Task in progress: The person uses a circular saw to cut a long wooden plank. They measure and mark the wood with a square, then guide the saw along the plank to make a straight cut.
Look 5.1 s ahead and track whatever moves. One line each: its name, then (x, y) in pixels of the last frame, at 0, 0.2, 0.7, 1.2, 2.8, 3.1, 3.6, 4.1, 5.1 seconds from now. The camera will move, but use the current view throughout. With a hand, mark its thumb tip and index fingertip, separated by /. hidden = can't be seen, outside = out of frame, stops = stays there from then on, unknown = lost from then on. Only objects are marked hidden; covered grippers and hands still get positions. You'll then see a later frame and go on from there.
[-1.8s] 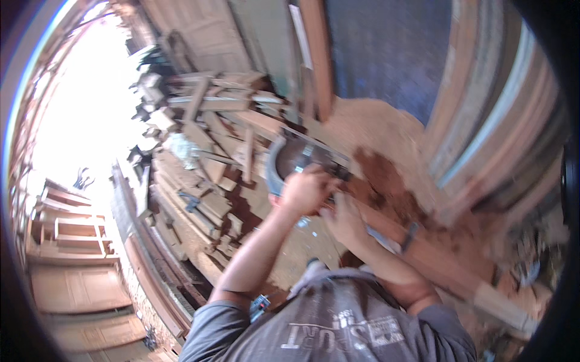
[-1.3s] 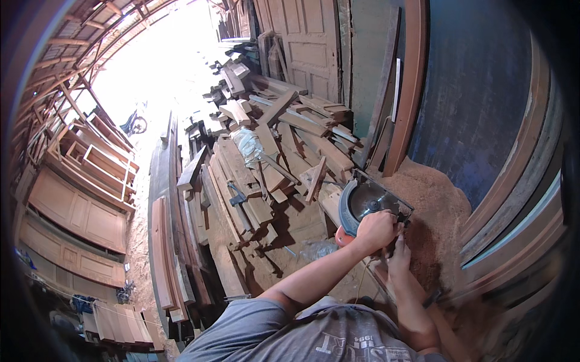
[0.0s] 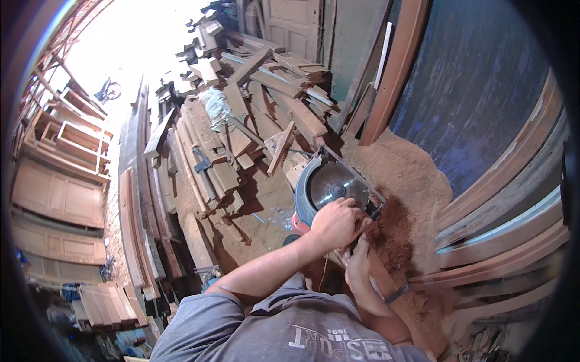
circular saw with blue guard and orange motor: (333, 195) (337, 199) (342, 216) (335, 209) (336, 194) (333, 194) (332, 195) (325, 196) (329, 199)
wooden rip fence with metal rod: (281, 149) (281, 149) (283, 147) (262, 150) (251, 145) (242, 143) (241, 143) (260, 138) (312, 153)
left hand: (369, 224)/(357, 219) (354, 196)/(345, 190) (281, 160)/(273, 163) (279, 169)/(271, 173) (255, 165)/(255, 163) (244, 165)/(244, 165) (244, 166)/(243, 165) (259, 157)/(261, 153) (307, 164)/(308, 157)
right hand: (362, 233)/(350, 230) (371, 239)/(357, 247) (389, 248)/(380, 253) (382, 200)/(369, 210) (345, 225)/(346, 213) (340, 226)/(343, 214) (337, 229)/(342, 215) (325, 229)/(331, 219) (322, 233)/(333, 219)

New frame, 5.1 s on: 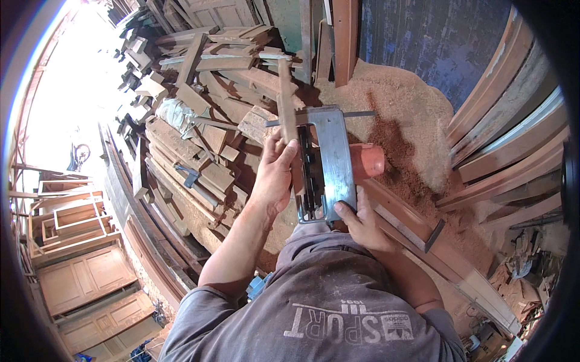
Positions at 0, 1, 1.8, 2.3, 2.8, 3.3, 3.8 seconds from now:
right hand: (337, 206)/(342, 185) (334, 216)/(336, 196) (347, 204)/(351, 186) (388, 236)/(392, 214) (394, 241)/(392, 227) (400, 244)/(397, 230) (394, 240)/(398, 227)

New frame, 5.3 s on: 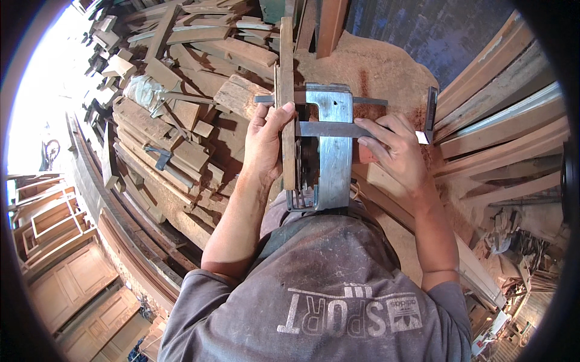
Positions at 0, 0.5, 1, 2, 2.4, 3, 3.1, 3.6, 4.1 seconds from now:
metal try square with black handle: (376, 130) (380, 130) (379, 130) (380, 131) (380, 132) (417, 184) (406, 198) (399, 189) (399, 189)
right hand: (366, 142)/(362, 121) (362, 139)/(358, 118) (361, 140)/(357, 118) (362, 141)/(358, 120) (363, 142)/(358, 120) (407, 184)/(413, 177) (395, 195)/(402, 186) (381, 118)/(372, 113) (347, 103)/(339, 106)

